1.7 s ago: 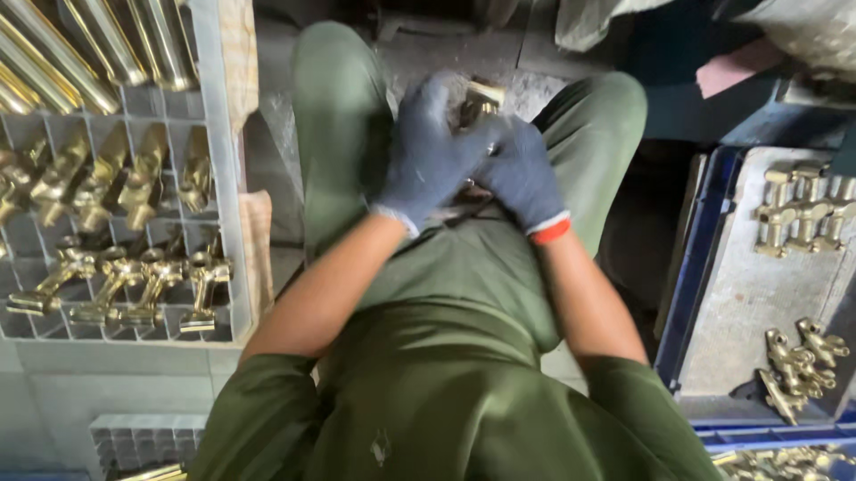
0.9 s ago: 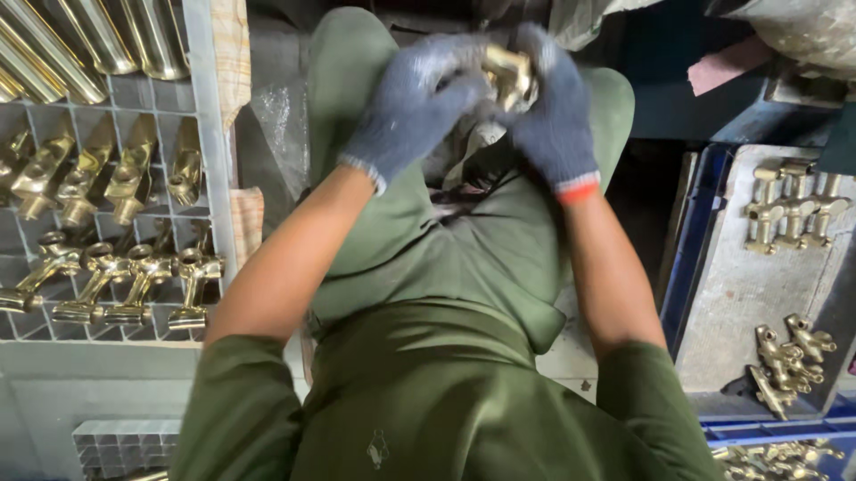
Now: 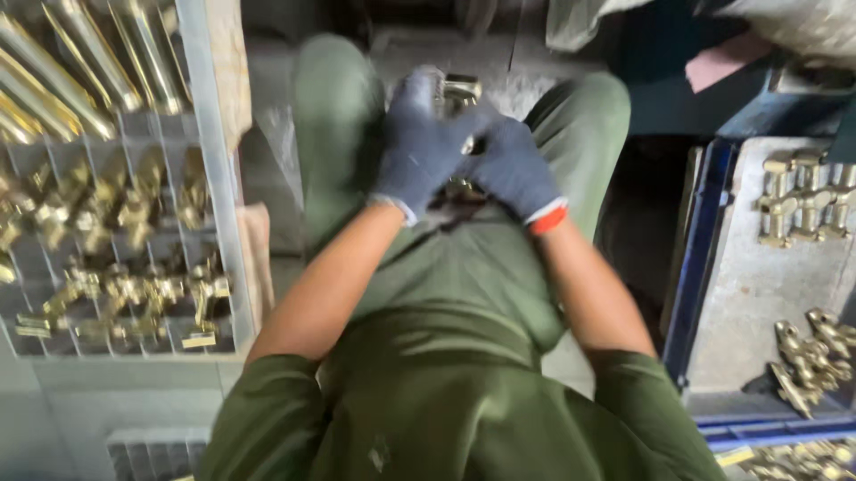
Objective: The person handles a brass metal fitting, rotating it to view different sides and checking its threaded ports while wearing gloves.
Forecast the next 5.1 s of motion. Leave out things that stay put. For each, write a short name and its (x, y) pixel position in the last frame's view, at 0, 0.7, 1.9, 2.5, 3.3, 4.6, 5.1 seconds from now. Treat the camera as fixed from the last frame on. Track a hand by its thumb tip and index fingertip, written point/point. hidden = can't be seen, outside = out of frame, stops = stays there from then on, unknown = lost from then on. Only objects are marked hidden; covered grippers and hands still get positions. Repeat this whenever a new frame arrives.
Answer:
brass faucet fitting with threaded ports: (463, 127) (494, 180) (464, 144) (497, 210) (458, 115) (382, 276) (171, 304)
left hand: (476, 110)/(452, 88) (439, 259)/(436, 220) (495, 152)/(454, 125) (481, 215)/(479, 147) (432, 67)/(437, 76) (332, 324)/(347, 293) outside
right hand: (448, 154)/(460, 133) (480, 214)/(487, 165) (454, 173)/(470, 134) (470, 263)/(485, 184) (457, 106)/(445, 101) (420, 240)/(386, 181) (451, 130)/(444, 123)

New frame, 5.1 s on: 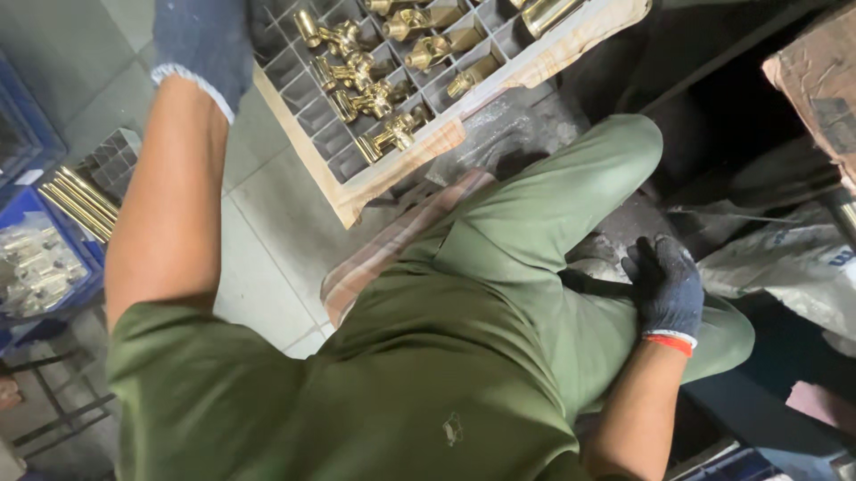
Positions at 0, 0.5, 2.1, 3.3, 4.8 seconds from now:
brass faucet fitting with threaded ports: (414, 129) (283, 16) (301, 46) (308, 40) (308, 44)
left hand: (238, 7)/(240, 9) (232, 24)/(233, 27) (261, 60)/(255, 62) (272, 35)/(260, 26) (274, 58)/(252, 48)
right hand: (670, 250)/(663, 239) (658, 263)/(657, 252) (660, 253)/(648, 250) (649, 251)/(644, 249) (648, 244)/(640, 246)

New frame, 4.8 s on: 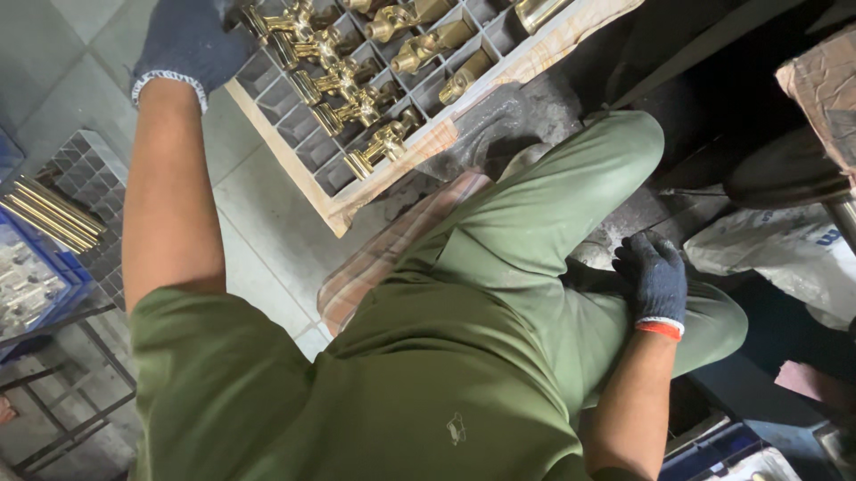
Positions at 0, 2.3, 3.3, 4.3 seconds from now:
left hand: (248, 37)/(222, 26) (250, 19)/(229, 15) outside (661, 300)/(660, 280)
right hand: (639, 238)/(630, 239) (625, 244)/(622, 239) (632, 247)/(629, 246) outside

